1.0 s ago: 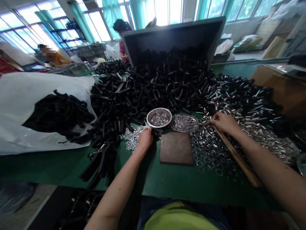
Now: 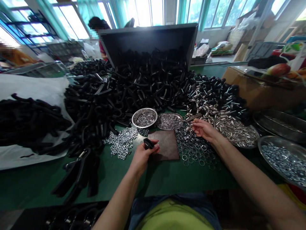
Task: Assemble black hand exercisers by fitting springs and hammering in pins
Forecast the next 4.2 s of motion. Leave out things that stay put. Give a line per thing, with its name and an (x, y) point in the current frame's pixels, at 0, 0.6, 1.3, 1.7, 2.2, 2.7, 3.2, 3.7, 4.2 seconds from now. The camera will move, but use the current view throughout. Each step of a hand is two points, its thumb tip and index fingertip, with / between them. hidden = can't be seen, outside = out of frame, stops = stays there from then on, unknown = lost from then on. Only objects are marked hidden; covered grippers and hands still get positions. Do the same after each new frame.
black exerciser handle with adjustment slot: (149, 144) (157, 145) (155, 146) (153, 150) (151, 150) (159, 160) (166, 157) (155, 165) (165, 173)
silver coil spring: (194, 123) (187, 129) (175, 137) (167, 148) (164, 150) (167, 146) (168, 148) (162, 154) (168, 157)
left hand: (159, 145)/(157, 142) (167, 148)/(165, 145) (167, 148)/(164, 145) (164, 152)/(163, 147) (163, 153)/(163, 149) (167, 153)/(164, 154) (177, 159)/(172, 159) (162, 159)/(163, 164) (164, 157)/(172, 171)
right hand: (193, 125)/(193, 123) (183, 130)/(188, 133) (177, 138)/(173, 137) (166, 150)/(165, 147) (164, 149)/(166, 146) (166, 147)/(164, 144) (168, 149)/(164, 149) (187, 165)/(187, 168) (168, 159)/(167, 159)

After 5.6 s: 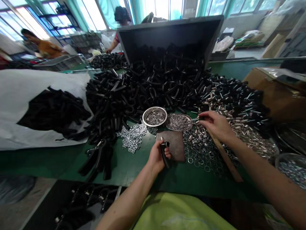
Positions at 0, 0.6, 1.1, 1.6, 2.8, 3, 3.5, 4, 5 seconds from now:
black exerciser handle with adjustment slot: (164, 153) (161, 154) (159, 155) hidden (168, 147) (168, 148) (168, 148) (170, 149) (161, 151)
silver coil spring: (162, 139) (158, 140) (156, 142) hidden (172, 141) (172, 141) (172, 141) (172, 140) (163, 137)
adjustment screw with black knob: (197, 119) (166, 148) (166, 150) (170, 150) hidden hidden hidden hidden hidden
left hand: (164, 140)/(166, 146) (161, 143)/(163, 148) (159, 145)/(161, 149) unknown
right hand: (202, 120)/(199, 116) (168, 147)/(166, 147) (167, 152)/(165, 146) (171, 148)/(170, 148) (157, 117)/(158, 116) (166, 130)/(164, 130) (170, 142)/(166, 140) (175, 124)/(175, 125) (169, 143)/(169, 143)

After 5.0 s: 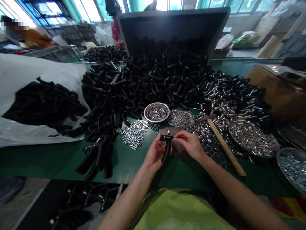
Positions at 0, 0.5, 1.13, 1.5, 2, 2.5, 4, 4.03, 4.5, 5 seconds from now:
black exerciser handle with adjustment slot: (167, 148) (166, 138) (173, 147) (173, 146) (173, 145) (172, 143) (183, 160) (184, 160) (184, 163) (181, 158)
curved black exerciser handle: hidden hidden hidden hidden hidden hidden (153, 137) (156, 142) (167, 145) (167, 147)
wooden-handled hammer: (224, 143) (224, 143) (214, 129) (213, 128) (197, 136) (217, 127) (223, 145) stops
silver coil spring: (169, 133) (174, 133) (178, 141) (179, 140) (179, 139) (177, 138) (181, 138) (182, 138) (179, 142) (176, 144)
adjustment screw with black knob: hidden hidden hidden hidden hidden hidden hidden hidden (195, 157) (187, 154)
left hand: (160, 134)/(168, 138) (174, 142)/(173, 137) (177, 154)/(173, 141) (178, 155)/(172, 142) (177, 155)/(172, 142) (176, 151)/(169, 141) (160, 142)/(157, 139) (165, 145)/(161, 141) (188, 163)/(175, 149) (182, 160)/(169, 134)
right hand: (175, 138)/(175, 138) (177, 140)/(171, 136) (206, 133)/(206, 127) (214, 131)/(214, 123) (198, 150)/(192, 135) (219, 134)/(218, 124) (185, 143)/(182, 145) (186, 144)/(182, 145) (182, 151)/(181, 155) (185, 144)/(179, 149)

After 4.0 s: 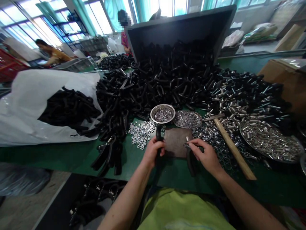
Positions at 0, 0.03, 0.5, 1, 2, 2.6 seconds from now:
black exerciser handle with adjustment slot: (190, 161) (190, 162) (190, 164) (187, 159) (183, 159) (182, 156)
curved black exerciser handle: (159, 137) (162, 142) (173, 146) (173, 148) (172, 151) (170, 151)
silver coil spring: (187, 139) (188, 139) (185, 143) (181, 145) (180, 141) (180, 139)
adjustment screw with black knob: hidden hidden (201, 158) (193, 155) hidden (189, 148)
left hand: (165, 142)/(162, 139) (170, 145)/(166, 141) (192, 163)/(180, 149) (187, 161)/(174, 134) (180, 145)/(177, 132) (161, 117)/(160, 116)
right hand: (190, 144)/(187, 145) (191, 144)/(188, 146) (187, 151)/(186, 155) (190, 145)/(184, 149) (178, 139)/(182, 141) (164, 114)/(164, 111)

